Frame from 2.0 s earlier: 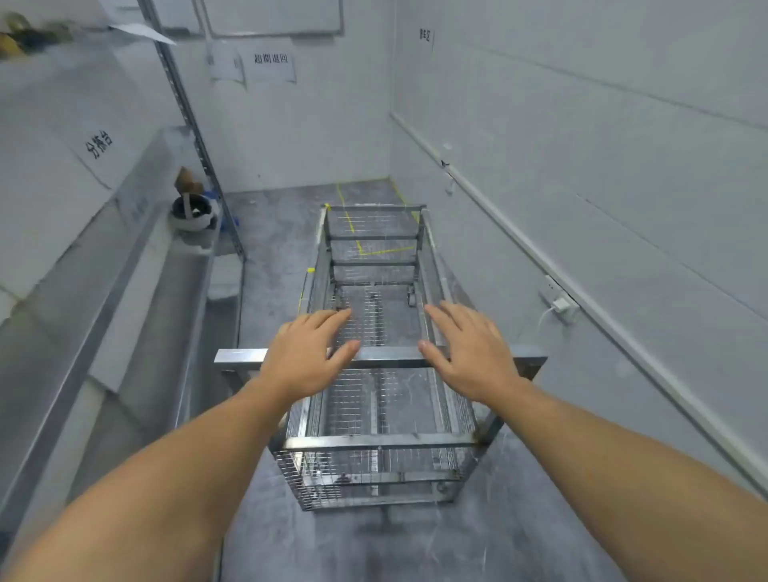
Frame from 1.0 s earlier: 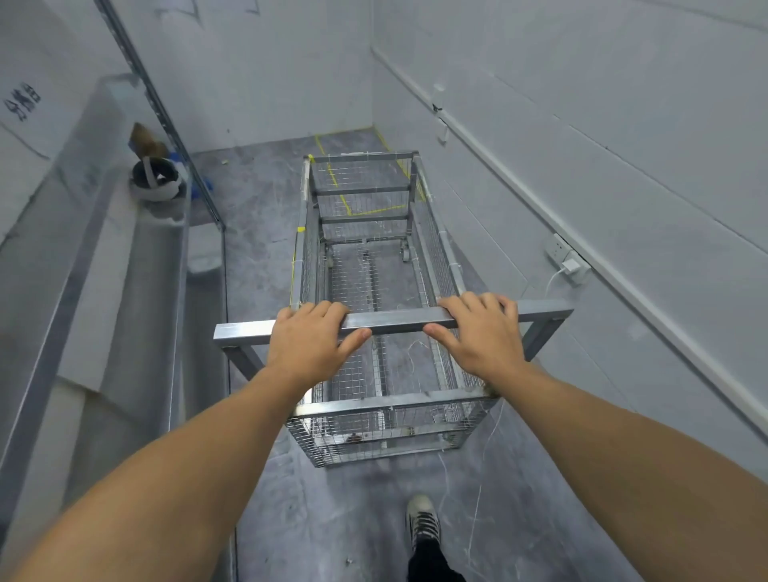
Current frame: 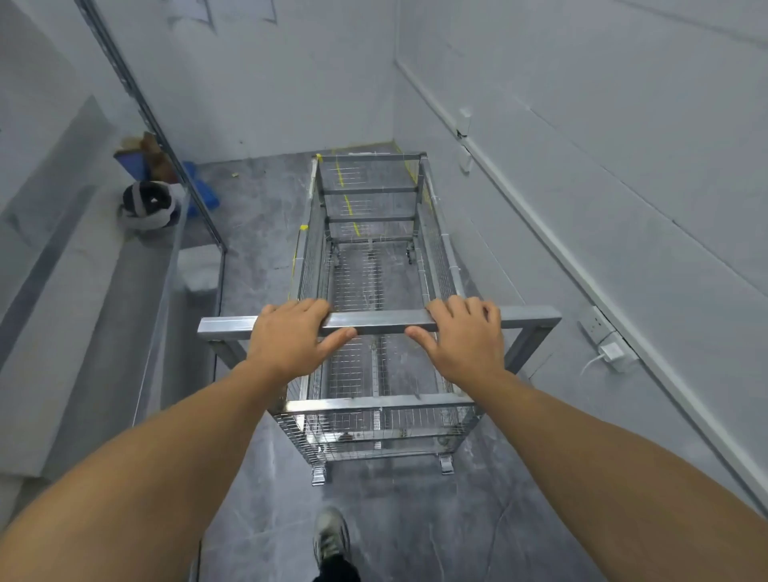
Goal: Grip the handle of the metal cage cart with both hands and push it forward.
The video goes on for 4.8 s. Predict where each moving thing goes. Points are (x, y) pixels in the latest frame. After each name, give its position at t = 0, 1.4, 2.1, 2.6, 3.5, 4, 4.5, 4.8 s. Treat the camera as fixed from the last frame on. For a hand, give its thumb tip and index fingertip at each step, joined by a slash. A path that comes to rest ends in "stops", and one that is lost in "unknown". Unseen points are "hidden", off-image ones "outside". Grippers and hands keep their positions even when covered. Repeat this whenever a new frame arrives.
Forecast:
metal cage cart: (377, 314) (349, 128) (360, 86) (368, 68) (366, 48) stops
left hand: (354, 328)/(325, 326) (333, 134)/(318, 139) (350, 89)/(338, 96) (355, 73)/(345, 80) (356, 51)/(346, 58) stops
right hand: (412, 325)/(435, 317) (367, 137)/(383, 142) (377, 93)/(390, 99) (382, 77)/(394, 81) (379, 54)/(388, 59) stops

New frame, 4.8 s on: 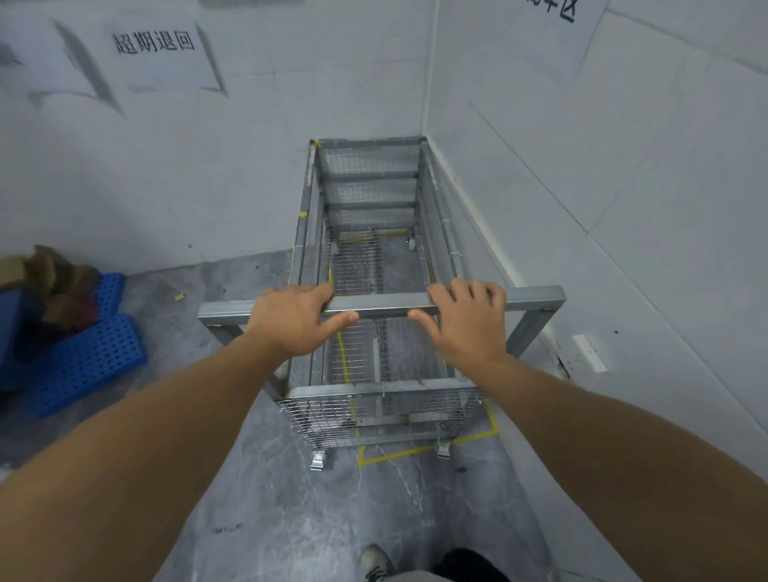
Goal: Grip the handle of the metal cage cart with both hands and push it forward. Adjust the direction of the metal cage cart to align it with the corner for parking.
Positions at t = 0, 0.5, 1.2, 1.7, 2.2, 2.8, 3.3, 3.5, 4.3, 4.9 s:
metal cage cart: (378, 298) (378, 296) (380, 297) (377, 295) (327, 297) (334, 295) (334, 291) (333, 292) (298, 292) (289, 278)
left hand: (355, 313)/(320, 307) (359, 311)/(325, 309) (356, 312)/(324, 310) (332, 312)/(300, 309) (301, 315)/(273, 307) (301, 315)/(272, 307) (300, 314)/(270, 310) (301, 313)/(271, 309) (283, 316)/(303, 294) (251, 312)/(279, 296)
right hand: (416, 307)/(438, 299) (418, 307)/(441, 297) (415, 307)/(440, 299) (387, 310)/(416, 297) (344, 309)/(376, 302) (344, 309)/(375, 299) (345, 308)/(377, 298) (345, 308)/(378, 298) (339, 306)/(376, 291) (370, 289)/(429, 294)

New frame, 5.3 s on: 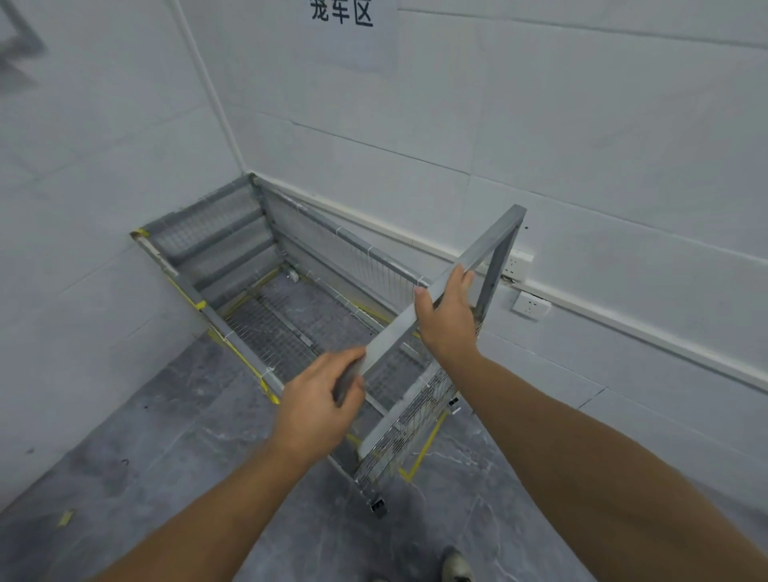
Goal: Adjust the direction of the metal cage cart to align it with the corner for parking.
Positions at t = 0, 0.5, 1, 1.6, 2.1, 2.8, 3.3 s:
metal cage cart: (340, 329) (360, 306) (388, 271) (398, 273) (421, 270) (454, 243) (450, 233)
left hand: (361, 375)/(362, 347) (396, 338)/(396, 314) (430, 288)/(425, 268) (432, 286)/(426, 267) (452, 278)/(430, 266) (460, 252)/(436, 267) (460, 250)/(430, 271)
right hand: (422, 287)/(461, 265) (443, 259)/(474, 238) (457, 220)/(476, 210) (458, 220)/(479, 204) (464, 224)/(461, 215) (479, 220)/(470, 212) (472, 220)/(472, 209)

